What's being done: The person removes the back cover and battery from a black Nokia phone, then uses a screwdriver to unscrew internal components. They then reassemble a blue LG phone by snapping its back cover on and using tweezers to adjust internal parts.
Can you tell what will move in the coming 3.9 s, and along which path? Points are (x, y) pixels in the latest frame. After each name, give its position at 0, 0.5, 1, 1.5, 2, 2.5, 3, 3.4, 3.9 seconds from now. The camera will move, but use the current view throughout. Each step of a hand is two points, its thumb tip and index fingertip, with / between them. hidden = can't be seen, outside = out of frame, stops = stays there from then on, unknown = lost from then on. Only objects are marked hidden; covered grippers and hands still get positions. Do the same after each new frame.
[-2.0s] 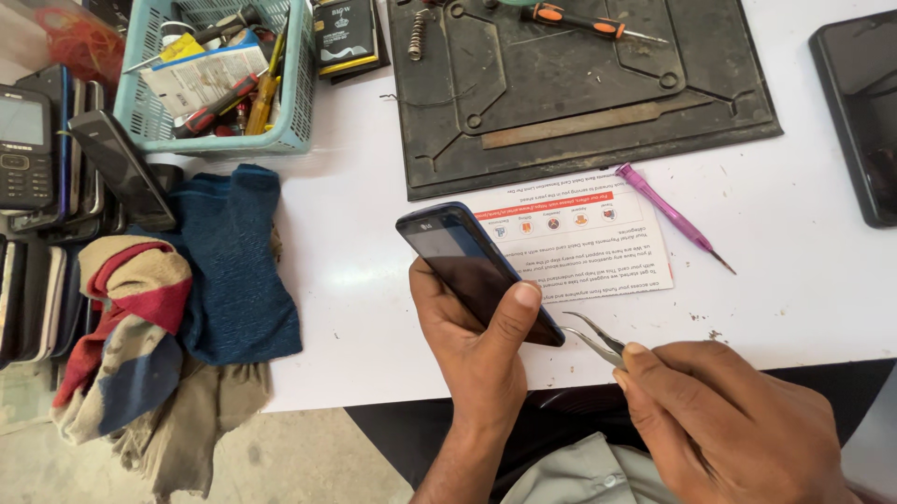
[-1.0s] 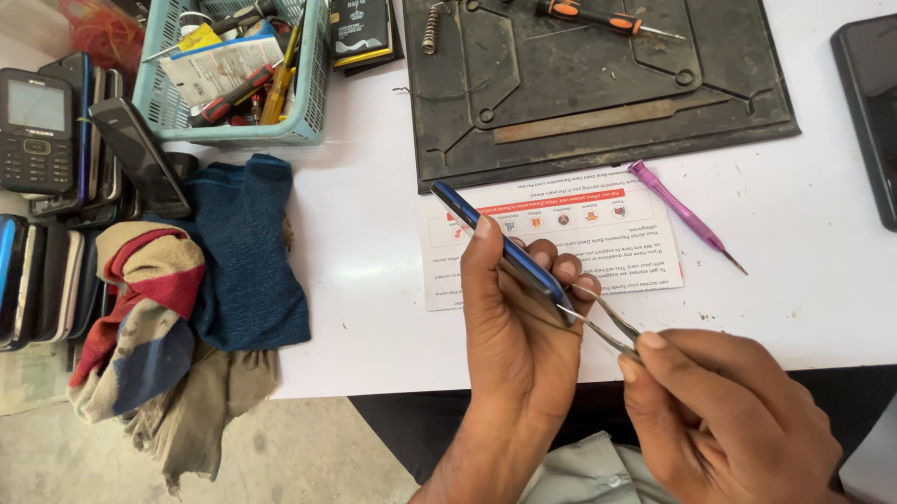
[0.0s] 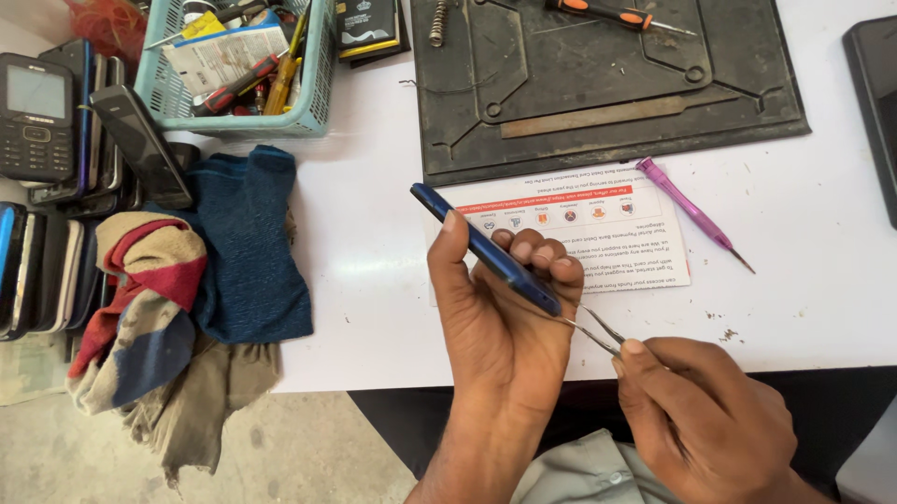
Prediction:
blue LG smartphone: (486, 249) (523, 234) (526, 246) (514, 256) (524, 259) (516, 266) (511, 270) (535, 287) (553, 298)
curved metal tweezers: (611, 339) (690, 349) (653, 348) (613, 340) (622, 339) (641, 359) (633, 362) (622, 335) (619, 325)
left hand: (447, 220)/(498, 249) (495, 226)/(523, 197) (506, 222)/(534, 209) (480, 212)/(518, 239) (495, 221)/(529, 241) (467, 254)/(510, 229) (465, 263)/(503, 229) (514, 286)/(528, 240) (530, 290)/(549, 250)
right hand: (618, 364)/(630, 347) (680, 356)/(704, 339) (660, 379)/(672, 354) (627, 379)/(631, 347) (629, 381)/(639, 345) (650, 412)/(654, 371) (647, 413)/(649, 369) (640, 376)/(642, 336) (636, 366)/(639, 328)

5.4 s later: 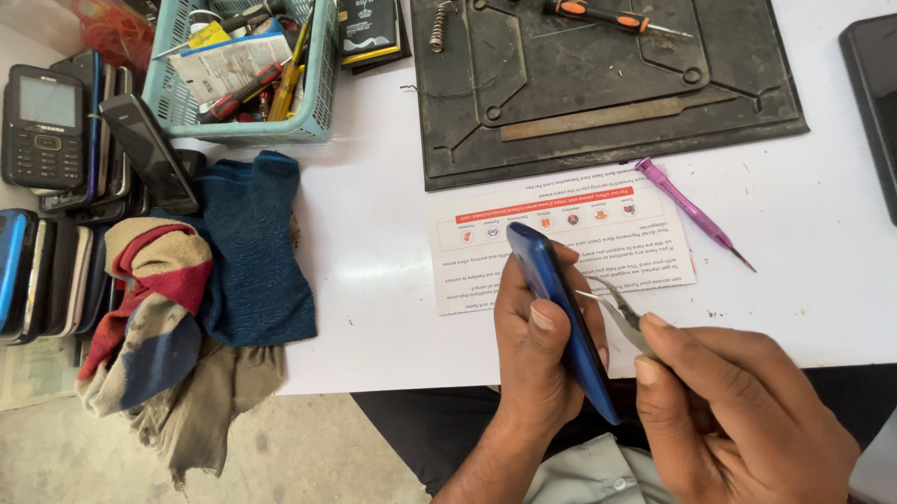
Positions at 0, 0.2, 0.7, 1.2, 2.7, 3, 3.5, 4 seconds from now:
blue LG smartphone: (563, 319) (573, 324) (568, 320) (571, 319) (565, 328) (579, 338) (595, 346) (594, 343)
curved metal tweezers: (631, 323) (636, 318) (638, 315) (641, 314) (638, 357) (650, 363) (651, 361) (638, 353)
left hand: (543, 314)/(573, 260) (560, 327)/(584, 264) (591, 333)/(575, 251) (604, 325)/(571, 245) (598, 332)/(547, 267) (608, 340)/(559, 278) (618, 355)/(580, 288) (638, 357)/(578, 289)
right hand: (643, 364)/(652, 328) (648, 357)/(656, 324) (651, 359)/(659, 325) (649, 356)/(658, 321) (659, 419)/(659, 369) (666, 420)/(667, 374) (665, 419)/(670, 376) (647, 402)/(653, 359)

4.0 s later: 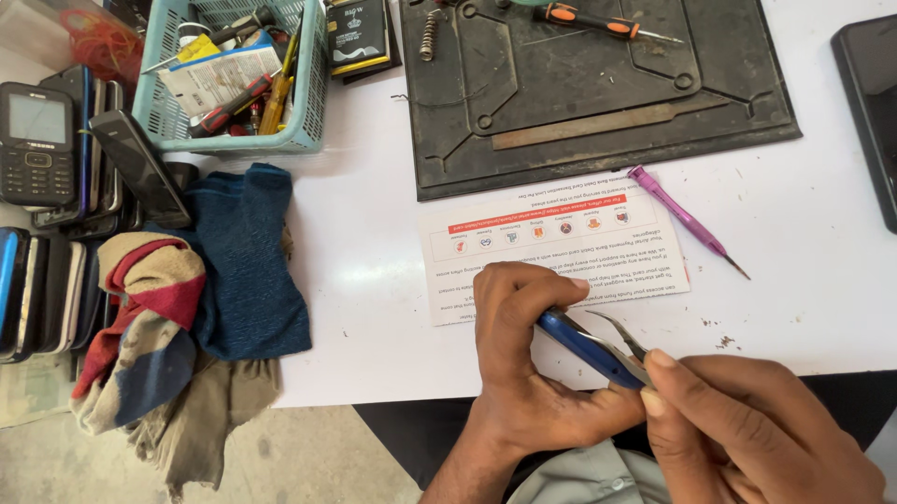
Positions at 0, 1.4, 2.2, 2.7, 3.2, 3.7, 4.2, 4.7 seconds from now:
blue LG smartphone: (590, 350) (618, 359) (582, 317) (552, 303) (555, 258) (547, 251) (550, 248) (571, 250)
curved metal tweezers: (635, 358) (705, 367) (672, 344) (657, 366) (702, 182) (744, 14) (725, 25) (725, 25)
left hand: (635, 363)/(572, 297) (603, 368)/(598, 347) (563, 317)/(561, 287) (489, 278)/(516, 253) (541, 267)/(538, 237) (549, 286)/(522, 222) (552, 282)/(526, 224) (552, 286)/(509, 233)
right hand: (645, 407)/(650, 364) (644, 368)/(651, 334) (618, 346)/(640, 345) (620, 361)/(633, 354) (683, 236)/(681, 242) (719, 32)/(747, 18) (706, 65)/(722, 36) (601, 297)/(612, 266)

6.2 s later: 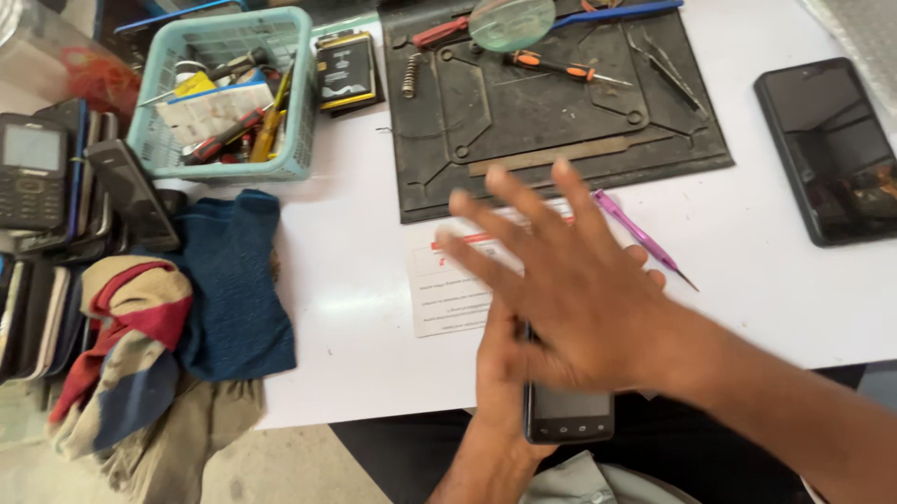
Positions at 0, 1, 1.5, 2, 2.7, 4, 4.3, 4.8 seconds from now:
blue LG smartphone: (569, 399) (492, 345) (545, 406) (553, 350) (585, 296) (558, 315) (556, 327) (610, 304)
left hand: (503, 270)/(589, 232) (433, 279)/(549, 272) (524, 298)/(597, 271) (541, 297)/(518, 242) (547, 309)/(548, 266) (526, 324)/(516, 297) (533, 333)/(521, 299) (523, 311)/(510, 283)
right hand: (492, 357)/(458, 231) (602, 303)/(603, 278) (493, 403)/(462, 275) (642, 281)/(632, 249) (640, 331)/(619, 355) (580, 396)/(614, 291) (591, 402)/(607, 309) (704, 313)/(606, 328)

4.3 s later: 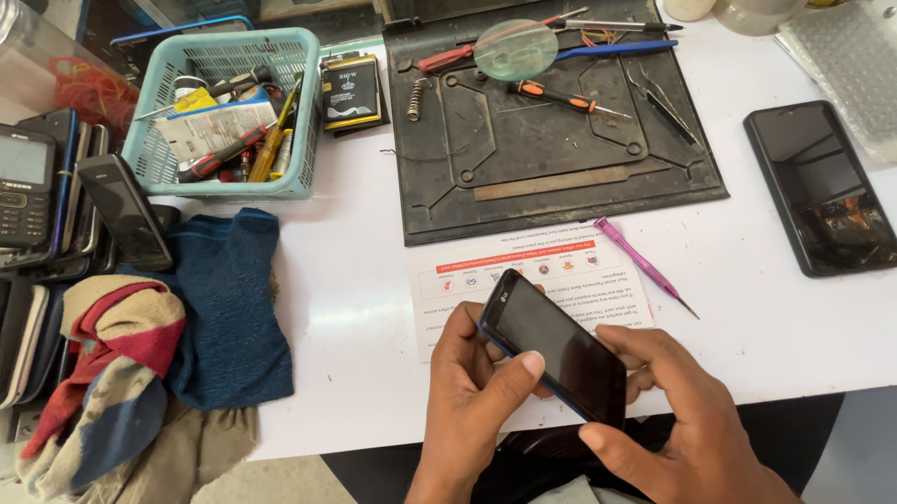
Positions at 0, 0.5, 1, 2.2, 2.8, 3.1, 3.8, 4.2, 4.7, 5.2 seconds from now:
blue LG smartphone: (554, 350) (609, 328) (606, 336) (546, 350) (580, 330) (595, 319) (588, 309) (584, 334) (574, 359) (736, 181)
left hand: (533, 356)/(519, 321) (522, 333)/(507, 304) (517, 326)/(519, 302) (516, 342)/(498, 306) (538, 351)/(506, 287) (529, 349)/(505, 293) (540, 337)/(535, 300) (579, 356)/(533, 291) (573, 407)/(546, 298) (500, 345)/(486, 316)
right hand: (589, 426)/(602, 332) (698, 337)/(602, 350) (688, 350)/(596, 364) (599, 391)/(588, 349) (637, 370)/(622, 346) (655, 356)/(634, 342) (652, 354)/(636, 335) (628, 377)/(638, 354) (601, 443)/(600, 341) (725, 256)/(795, 183)

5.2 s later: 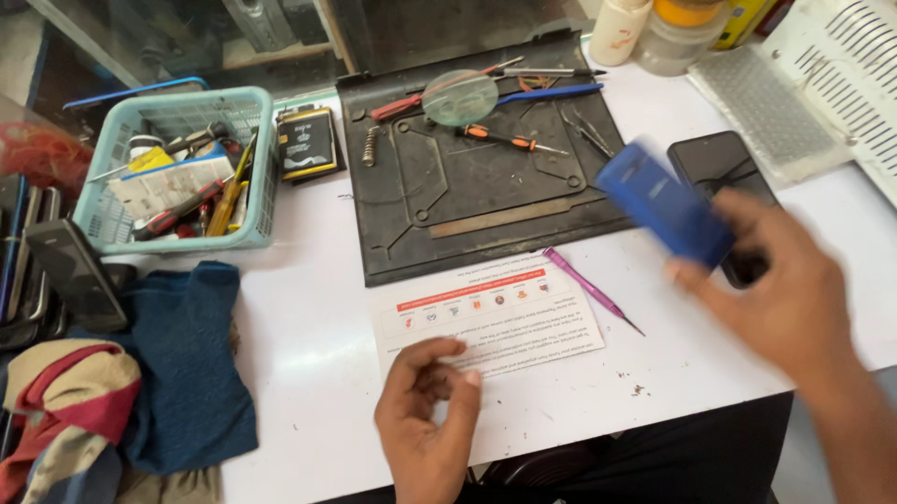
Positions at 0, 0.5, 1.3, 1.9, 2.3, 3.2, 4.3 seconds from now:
blue LG smartphone: (664, 207) (760, 83) hidden hidden hidden (759, 82) hidden
small black phone: (76, 276) (76, 276) (76, 276) (91, 250) (71, 248) (505, 268) (547, 321)
left hand: (472, 376)/(457, 347) (458, 375)/(451, 362) (495, 364)/(486, 348) (164, 265)/(83, 275) (101, 266)/(63, 283) (495, 295)/(499, 296) (558, 349)/(532, 307)
right hand: (674, 272)/(726, 202) (738, 115)/(806, 81) (560, 339)/(553, 298) (527, 329)/(524, 315) (514, 348)/(510, 334) (530, 313)/(520, 284) (555, 373)/(576, 354)

